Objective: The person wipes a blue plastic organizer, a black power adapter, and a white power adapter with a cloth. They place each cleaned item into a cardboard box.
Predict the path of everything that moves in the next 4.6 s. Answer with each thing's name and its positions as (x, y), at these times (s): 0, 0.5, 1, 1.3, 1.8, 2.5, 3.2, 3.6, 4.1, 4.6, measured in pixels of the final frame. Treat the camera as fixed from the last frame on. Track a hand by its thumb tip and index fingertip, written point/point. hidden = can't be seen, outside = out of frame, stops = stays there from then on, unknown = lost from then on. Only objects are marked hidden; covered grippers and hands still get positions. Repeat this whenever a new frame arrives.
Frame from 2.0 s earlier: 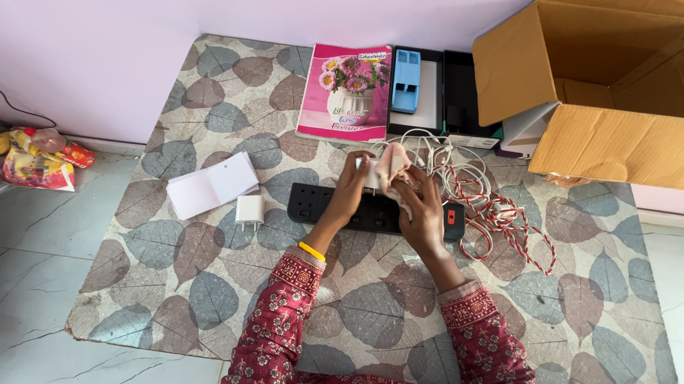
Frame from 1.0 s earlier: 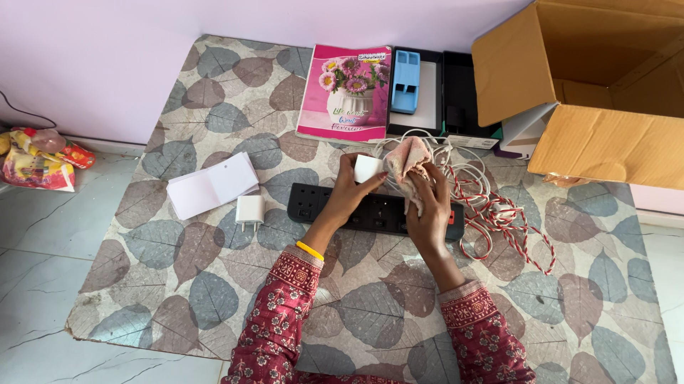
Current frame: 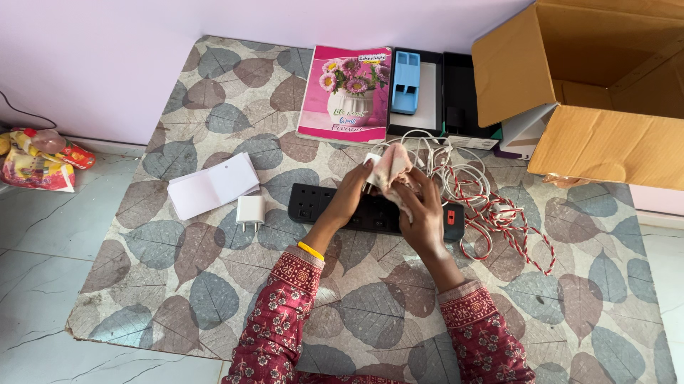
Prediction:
left hand: (367, 164)/(383, 171) (363, 160)/(381, 167) (366, 162)/(379, 158) (369, 163)/(383, 163) (367, 164)/(380, 160) (372, 167)/(385, 165) (360, 160)/(373, 153) (368, 164)/(377, 161) (367, 163)/(376, 159) (376, 168)/(382, 158)

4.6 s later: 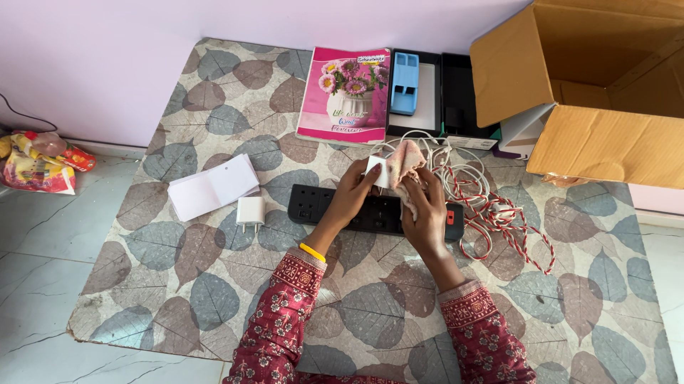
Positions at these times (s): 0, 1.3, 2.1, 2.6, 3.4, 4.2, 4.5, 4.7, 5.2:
left hand: (377, 169)/(382, 159) (367, 163)/(386, 171) (370, 166)/(384, 163) (370, 165)/(388, 165) (371, 166)/(376, 161) (371, 167)/(372, 149) (384, 186)/(382, 160) (379, 179)/(373, 152) (381, 181)/(374, 153)

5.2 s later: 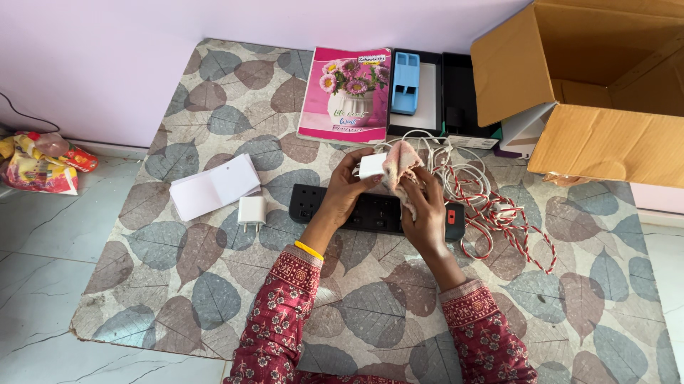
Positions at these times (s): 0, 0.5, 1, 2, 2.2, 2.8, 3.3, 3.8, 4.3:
white power adapter: (373, 165) (376, 170) (378, 174) (368, 162) (367, 161) (377, 179) (377, 179) (376, 177) (371, 171)
left hand: (381, 181)/(374, 153) (382, 186)/(378, 157) (384, 189)/(381, 160) (365, 165)/(367, 146) (364, 162)/(366, 144) (375, 173)/(386, 159) (373, 172)/(384, 158) (369, 170)/(380, 157) (366, 166)/(376, 154)

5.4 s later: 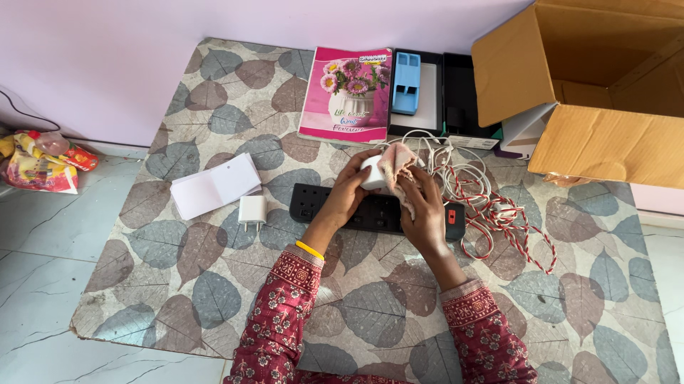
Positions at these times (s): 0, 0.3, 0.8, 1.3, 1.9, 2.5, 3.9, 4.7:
pink and white cloth: (397, 167) (400, 166) (398, 166) (415, 170) (403, 176) (386, 174) (391, 171) (400, 168)
left hand: (369, 167)/(378, 153) (374, 170)/(384, 158) (372, 169)/(380, 156) (383, 182)/(375, 153) (387, 192)/(381, 157) (382, 185)/(375, 157) (385, 184)/(374, 154) (388, 187)/(380, 159)
right hand: (410, 204)/(400, 179) (410, 204)/(402, 178) (409, 203)/(400, 178) (417, 192)/(432, 172) (419, 186)/(443, 174) (396, 210)/(387, 181) (407, 203)/(395, 179) (410, 199)/(401, 173)

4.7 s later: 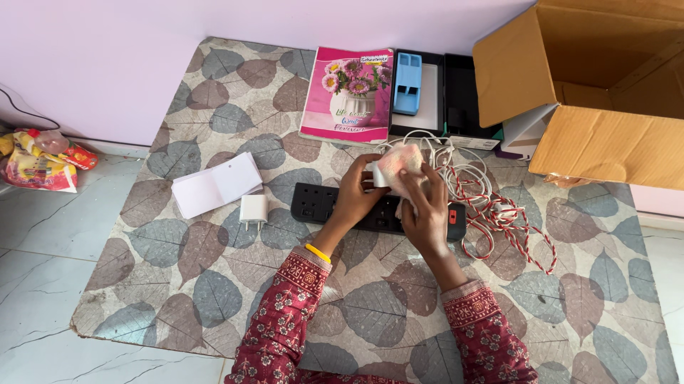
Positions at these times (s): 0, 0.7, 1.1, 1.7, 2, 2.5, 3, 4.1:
white power adapter: (381, 174) (375, 163) (369, 160) (372, 164) (373, 166) (371, 167) (364, 161) (376, 172)
left hand: (390, 188)/(382, 159) (384, 181)/(364, 145) (380, 174)/(363, 147) (385, 178)/(379, 147) (391, 181)/(377, 153) (382, 171)/(379, 150) (367, 162)/(370, 152) (387, 181)/(381, 164)

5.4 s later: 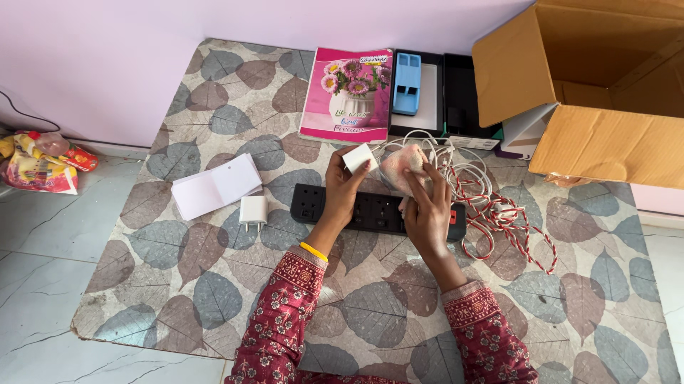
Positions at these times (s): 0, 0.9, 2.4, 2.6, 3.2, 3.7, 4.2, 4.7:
white power adapter: (359, 160) (356, 159) (372, 173) (368, 173) (356, 160) (393, 133) (456, 95) (448, 106)
pink and white cloth: (404, 169) (398, 169) (403, 166) (391, 171) (409, 167) (385, 176) hidden hidden
left hand: (367, 163)/(359, 149) (361, 159)/(357, 147) (382, 179)/(379, 158) (380, 179)/(379, 158) (364, 162)/(361, 149) (396, 138)/(383, 107) (453, 104)/(464, 69) (443, 112)/(453, 97)
right hand: (419, 200)/(406, 171) (415, 199)/(400, 174) (417, 197)/(407, 173) (406, 197)/(394, 181) (416, 193)/(413, 172) (394, 208)/(384, 185) (382, 213)/(388, 200) (378, 218)/(388, 201)

